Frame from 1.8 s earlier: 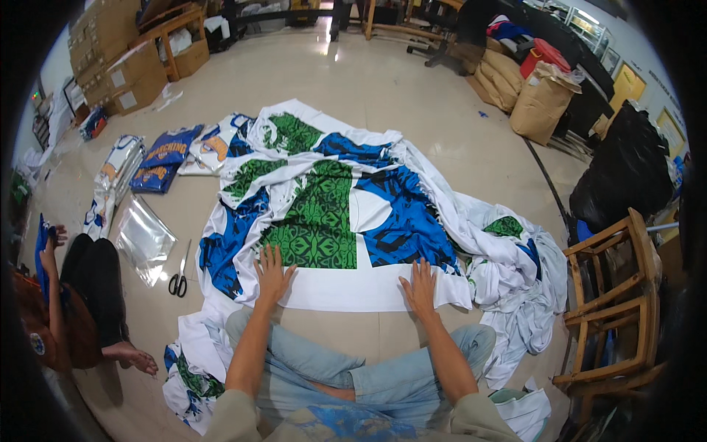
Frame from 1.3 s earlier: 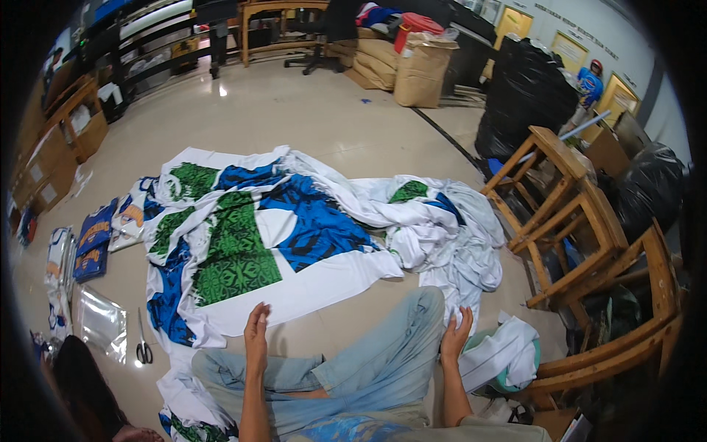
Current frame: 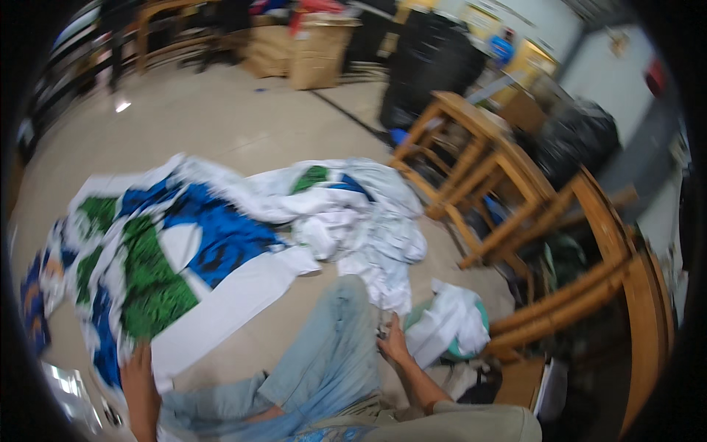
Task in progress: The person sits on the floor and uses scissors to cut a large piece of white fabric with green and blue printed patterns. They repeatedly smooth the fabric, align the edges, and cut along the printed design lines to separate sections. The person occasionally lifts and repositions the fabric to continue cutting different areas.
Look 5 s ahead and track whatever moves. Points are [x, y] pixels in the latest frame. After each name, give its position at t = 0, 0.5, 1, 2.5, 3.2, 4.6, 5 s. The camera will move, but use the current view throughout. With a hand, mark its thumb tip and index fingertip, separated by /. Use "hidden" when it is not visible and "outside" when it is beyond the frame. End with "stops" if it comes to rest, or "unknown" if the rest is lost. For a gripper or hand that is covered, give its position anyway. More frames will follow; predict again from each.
white fabric with green and blue prints: [193, 249] [193, 249] [193, 249] hidden hidden hidden [187, 264]
white-handled scissors: [383, 331] [350, 294] [267, 375] [244, 348] [235, 338] [225, 329] [224, 327]
left hand: [158, 381]/[151, 349] [213, 401]/[190, 387] [213, 374]/[203, 371] unknown
right hand: [381, 338]/[396, 313] [366, 294]/[352, 280] [267, 372]/[261, 364] [238, 351]/[240, 341] [230, 344]/[231, 331] [219, 335]/[222, 321] [219, 332]/[221, 319]

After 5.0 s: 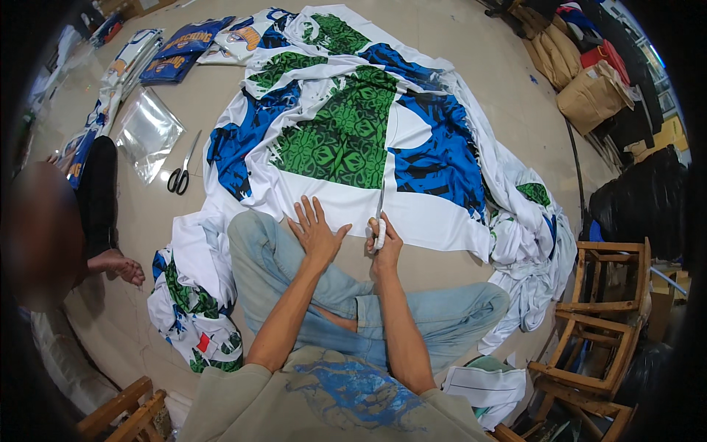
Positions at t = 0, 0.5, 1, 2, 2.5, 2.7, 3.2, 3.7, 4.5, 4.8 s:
white fabric with green and blue prints: [376, 139] [377, 138] [379, 138] [376, 156] stops
white-handled scissors: [379, 222] [378, 222] [439, 217] [379, 276] [377, 257] [377, 252] [377, 250] [381, 240] [380, 231] [380, 226]
right hand: [372, 222]/[380, 213] [372, 224]/[380, 213] [424, 232]/[443, 221] [380, 278]/[381, 265] [374, 256]/[379, 243] [372, 250]/[379, 238] [372, 250]/[379, 236] [375, 237]/[382, 225] [375, 228]/[383, 217] [374, 224]/[381, 214]

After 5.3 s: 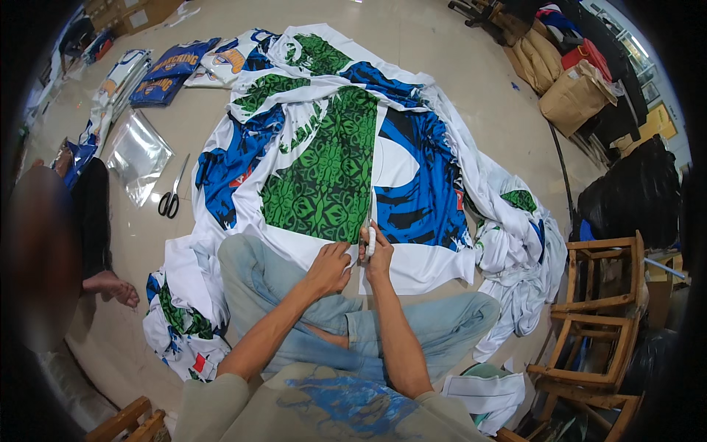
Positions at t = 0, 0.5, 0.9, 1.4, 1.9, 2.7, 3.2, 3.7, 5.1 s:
white-handled scissors: [368, 232] [372, 221] [372, 215] [373, 207] [375, 197] [374, 187] [374, 176] [377, 168] [377, 144]
right hand: [362, 231]/[369, 222] [365, 220]/[370, 212] [366, 214]/[370, 207] [366, 207]/[372, 200] [368, 195]/[373, 189] [368, 185]/[373, 178] [370, 173]/[374, 168] [372, 164]/[375, 161] [372, 140]/[375, 137]

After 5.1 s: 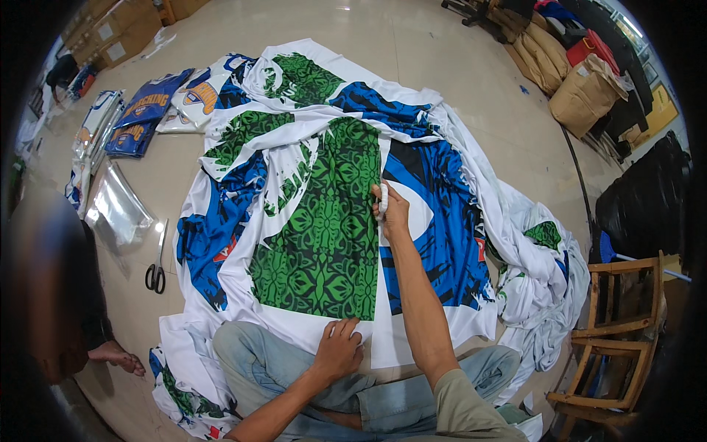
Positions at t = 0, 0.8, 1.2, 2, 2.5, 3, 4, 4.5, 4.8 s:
white fabric with green and blue prints: [365, 213] [363, 212] [370, 207] [361, 221] [355, 221] [359, 221] [356, 226] stops
white-handled scissors: [382, 189] [387, 185] [426, 232] [424, 300] [401, 239] [417, 259] [376, 323] [375, 321] [378, 318]
left hand: [360, 350]/[356, 339] [354, 329]/[347, 309] [306, 266]/[278, 229] [315, 308]/[282, 275] [312, 244]/[294, 213] [339, 267]/[315, 231] unknown
right hand: [375, 187]/[379, 179] [386, 187]/[388, 180] [423, 252]/[438, 230] [418, 313]/[433, 293] [401, 256]/[413, 230] [408, 269]/[424, 247] [373, 326]/[377, 306] [371, 325]/[376, 306] [372, 320]/[377, 302]

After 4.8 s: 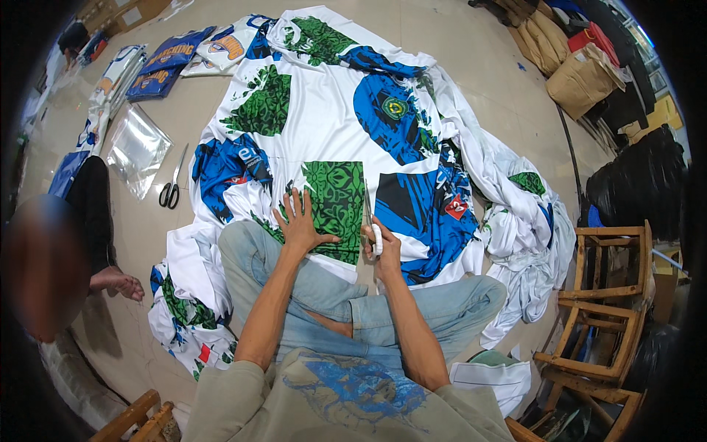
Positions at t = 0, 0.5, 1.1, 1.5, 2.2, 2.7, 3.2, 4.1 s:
white-handled scissors: [372, 229] [370, 225] [369, 213] [369, 204] [370, 193] [372, 185] [368, 176] [367, 163]
right hand: [367, 228]/[372, 217] [363, 226]/[368, 213] [362, 212]/[367, 201] [362, 204]/[367, 194] [361, 194]/[367, 184] [365, 185]/[369, 175] [361, 174]/[365, 165] [359, 159]/[364, 153]

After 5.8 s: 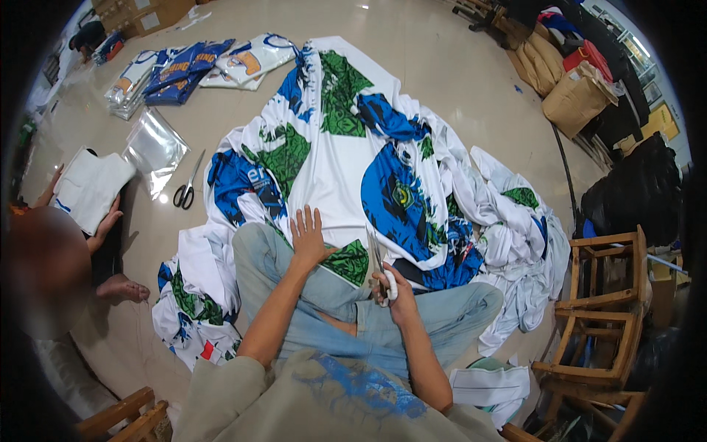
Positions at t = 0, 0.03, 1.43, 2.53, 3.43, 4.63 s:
white-handled scissors: [380, 273] [380, 274] [373, 243] [366, 236] [363, 230] [360, 211]
right hand: [379, 278]/[381, 264] [380, 279]/[381, 266] [366, 243]/[369, 233] [360, 236]/[363, 225] [357, 228]/[363, 219] [353, 206]/[359, 200]

